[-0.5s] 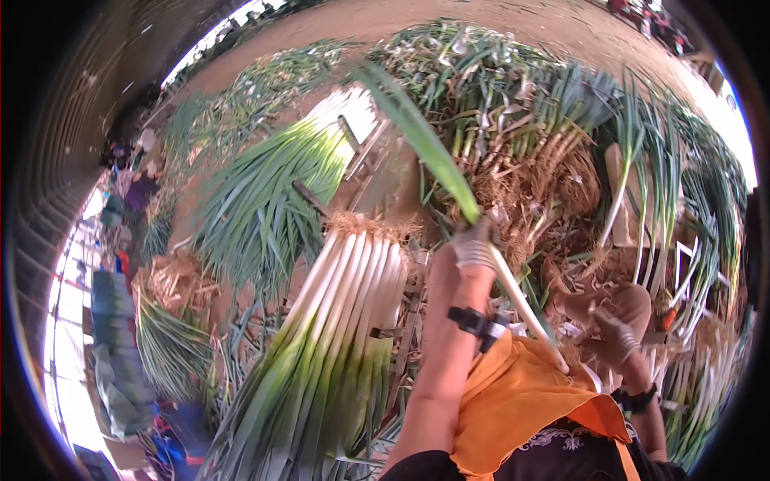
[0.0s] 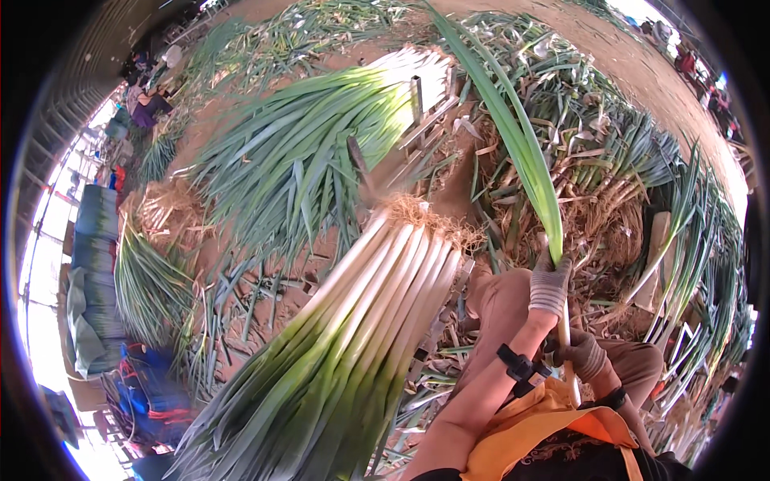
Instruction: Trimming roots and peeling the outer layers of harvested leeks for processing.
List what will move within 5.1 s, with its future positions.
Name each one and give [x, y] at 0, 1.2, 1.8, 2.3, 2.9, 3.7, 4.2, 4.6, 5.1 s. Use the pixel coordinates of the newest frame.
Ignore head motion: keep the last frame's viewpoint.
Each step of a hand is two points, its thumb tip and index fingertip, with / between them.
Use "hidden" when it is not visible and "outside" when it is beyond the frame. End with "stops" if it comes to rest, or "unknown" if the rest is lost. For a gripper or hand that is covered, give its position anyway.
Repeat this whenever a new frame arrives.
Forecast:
slender peeled leek: [553, 238] [615, 223] [678, 263] [667, 255] stops
thick leek with fanned leaves: hidden [639, 187] [639, 187] [639, 187] [625, 192] [622, 194] [647, 264] [647, 284] [675, 298]
left hand: [567, 255]/[567, 250] [619, 256]/[616, 237] [565, 246]/[564, 241] [550, 223]/[545, 218] [548, 215]/[543, 210] [552, 222]/[550, 218] [581, 274]/[585, 284] [573, 299]/[568, 304] [659, 256]/[651, 221]
right hand: [558, 354]/[551, 339] [588, 345]/[588, 327] [662, 270]/[668, 270] [580, 204]/[577, 217] [562, 260]/[562, 271] [557, 238]/[557, 228] [554, 354]/[546, 358] [555, 388]/[557, 385] [627, 340]/[624, 313]

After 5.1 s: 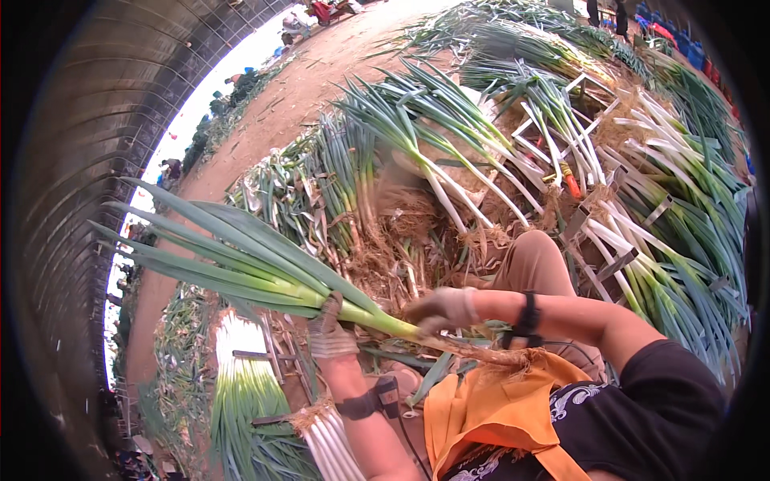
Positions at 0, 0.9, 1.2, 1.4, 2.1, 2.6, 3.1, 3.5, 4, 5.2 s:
thick leek with fanned leaves: [355, 313] [340, 329] [349, 330] [345, 336] [234, 381] [257, 385] [307, 369] [325, 362] [332, 369] [318, 407]
long outer leek leaf: hidden hidden hidden hidden hidden hidden [231, 306] [230, 295] [231, 300] [427, 371]
left hand: [337, 298]/[318, 284] [327, 305]/[316, 304] [333, 307]/[324, 306] [330, 307]/[325, 301] [209, 352]/[209, 352] [214, 365]/[222, 345] [286, 336]/[301, 339] [308, 334]/[312, 333] [314, 344]/[313, 335] [295, 389]/[303, 392]
right hand: [419, 335]/[404, 318] [372, 343]/[356, 321] [387, 357]/[385, 351] [411, 403]/[408, 397] [501, 360]/[501, 356] [362, 416]/[336, 393] [385, 392]/[393, 370] [374, 372]/[375, 365] [399, 317]/[395, 331] [577, 317]/[574, 325]

